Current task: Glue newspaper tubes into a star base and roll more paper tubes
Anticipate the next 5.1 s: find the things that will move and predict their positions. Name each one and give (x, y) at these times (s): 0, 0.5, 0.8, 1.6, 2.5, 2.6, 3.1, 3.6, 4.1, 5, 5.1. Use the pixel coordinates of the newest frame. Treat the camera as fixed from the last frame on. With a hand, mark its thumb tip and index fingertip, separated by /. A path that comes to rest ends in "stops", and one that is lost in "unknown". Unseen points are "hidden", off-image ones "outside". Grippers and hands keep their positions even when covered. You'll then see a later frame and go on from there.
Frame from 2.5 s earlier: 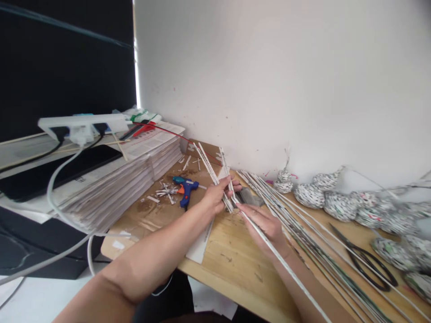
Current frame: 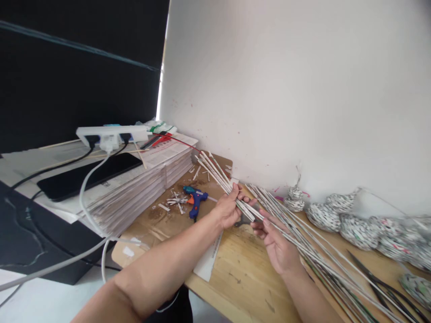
bundle of short newspaper tubes: (226, 185) (227, 186) (224, 185) (229, 190) (235, 192) (235, 192) (242, 196) (243, 195) (241, 194) (226, 176) (224, 174)
pair of white newspaper tubes: (303, 250) (306, 253) (314, 270) (324, 303) (287, 202) (279, 207) (257, 200) hidden hidden hidden hidden
gray cloth: (270, 215) (270, 215) (270, 215) (270, 215) (270, 215) (270, 215) (270, 215) (270, 215) (270, 215) (262, 217) (260, 216)
left hand: (237, 182)/(241, 188) (239, 184)/(244, 190) (235, 184)/(240, 190) (237, 187)/(241, 193) (244, 192)/(251, 196) (244, 194)/(253, 196) (251, 198)/(264, 200) (255, 202)/(261, 201) (253, 198)/(254, 204) (238, 183)/(240, 190) (233, 179)/(237, 187)
right hand: (265, 220)/(261, 211) (264, 222)/(261, 213) (256, 226)/(254, 214) (256, 231)/(255, 224) (255, 228)/(250, 229) (255, 228)/(252, 230) (250, 233)/(250, 235) (250, 227)/(250, 241) (251, 224)/(250, 236) (260, 223)/(263, 215) (259, 225)/(266, 208)

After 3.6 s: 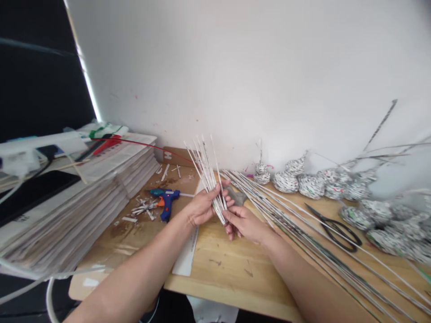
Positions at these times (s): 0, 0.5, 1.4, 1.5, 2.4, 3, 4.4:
bundle of short newspaper tubes: (210, 183) (208, 182) (189, 168) (186, 167) (192, 170) (201, 174) (201, 173)
bunch of long newspaper tubes: (296, 226) (296, 226) (296, 226) (296, 226) (319, 225) (322, 230) (327, 230)
gray cloth: (236, 195) (236, 195) (230, 198) (230, 198) (225, 194) (221, 188) (231, 192)
left hand: (221, 186)/(228, 184) (219, 183)/(221, 189) (203, 172)/(207, 179) (198, 170)/(203, 176) (205, 175)/(208, 181) (212, 179)/(216, 185) (211, 180)/(216, 184)
right hand: (221, 211)/(224, 223) (221, 208)/(224, 218) (232, 204)/(234, 195) (231, 206)/(236, 189) (236, 181)/(243, 178) (217, 192)/(219, 180) (249, 183)/(248, 181)

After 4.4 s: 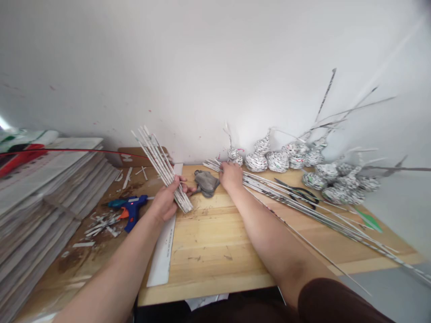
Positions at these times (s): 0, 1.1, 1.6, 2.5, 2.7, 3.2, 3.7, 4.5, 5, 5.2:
right hand: (222, 170)/(221, 168) (216, 171)/(218, 166) (218, 172)/(222, 167) (214, 171)/(213, 165) (219, 170)/(214, 166) (218, 171)/(215, 164) (218, 171)/(218, 164) (221, 170)/(221, 169) stops

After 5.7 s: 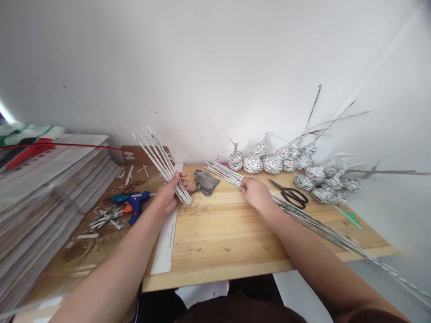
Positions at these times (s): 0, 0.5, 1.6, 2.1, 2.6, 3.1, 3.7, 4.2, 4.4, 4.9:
bundle of short newspaper tubes: (166, 167) (167, 167) (171, 170) (174, 171) (174, 171) (178, 174) (175, 172) (170, 171) stops
bunch of long newspaper tubes: (286, 205) (285, 204) (272, 201) stops
left hand: (180, 173)/(185, 176) (182, 173)/(186, 177) (187, 176)/(190, 173) (190, 176)/(192, 176) (189, 176)/(193, 178) (194, 180)/(197, 182) (193, 178)/(195, 182) (189, 175)/(191, 179) (188, 174)/(190, 179) (190, 176)/(193, 182)
right hand: (243, 187)/(242, 187) (235, 179)/(236, 182) (220, 189)/(219, 192) (195, 207)/(198, 212) (197, 201)/(200, 206) (194, 206)/(199, 209) (198, 202)/(198, 204) (198, 203)/(200, 203) (198, 202)/(200, 203) (198, 198)/(201, 204)

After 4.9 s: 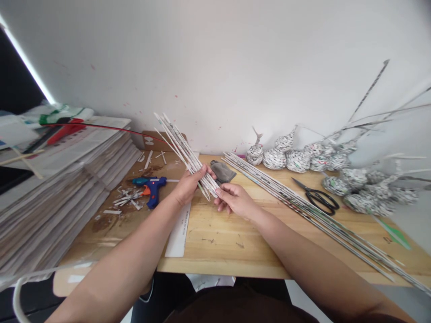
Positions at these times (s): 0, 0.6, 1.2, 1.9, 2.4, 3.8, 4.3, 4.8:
bundle of short newspaper tubes: (189, 158) (185, 158) (184, 155) (192, 162) (190, 161) outside (192, 154) (218, 151)
gray cloth: (223, 171) (223, 171) (211, 165) stops
blue hot glue gun: (152, 187) (152, 187) (152, 187) (152, 187) (152, 187) (166, 182) (274, 211) (257, 212)
left hand: (208, 166)/(210, 173) (204, 161)/(204, 169) (202, 161)/(204, 167) (202, 164)/(208, 173) (199, 160)/(204, 168) (66, 262)/(86, 257) (206, 192)/(207, 188) (221, 184)/(223, 181)
right hand: (214, 190)/(217, 196) (220, 185)/(219, 190) (214, 173)/(210, 169) (210, 182)/(208, 186) (208, 196)/(205, 197) (157, 199)/(160, 202) (261, 229)/(251, 218) (247, 226)/(245, 222)

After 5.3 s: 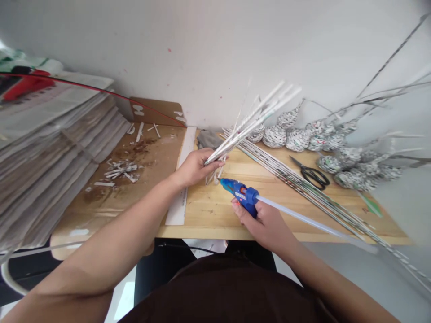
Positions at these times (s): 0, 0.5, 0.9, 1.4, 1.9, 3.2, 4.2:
bundle of short newspaper tubes: (246, 130) (248, 136) (248, 131) (256, 141) (217, 121) (211, 120) (189, 123)
blue hot glue gun: (242, 194) (243, 194) (244, 193) (239, 193) (244, 189) (242, 184) (260, 178)
single white newspaper tube: hidden hidden hidden hidden (257, 167) (268, 170) (260, 175)
left hand: (225, 165)/(227, 161) (228, 170)/(226, 170) (225, 165)/(227, 161) (227, 171)/(226, 171) (219, 159)/(215, 158) (215, 154)/(214, 157) (204, 147)/(200, 153)
right hand: (236, 207)/(236, 209) (238, 207)/(237, 208) (239, 205)/(242, 211) (235, 202)/(239, 200) (238, 199)/(245, 206) (237, 191)/(247, 206) (260, 176)/(248, 183)

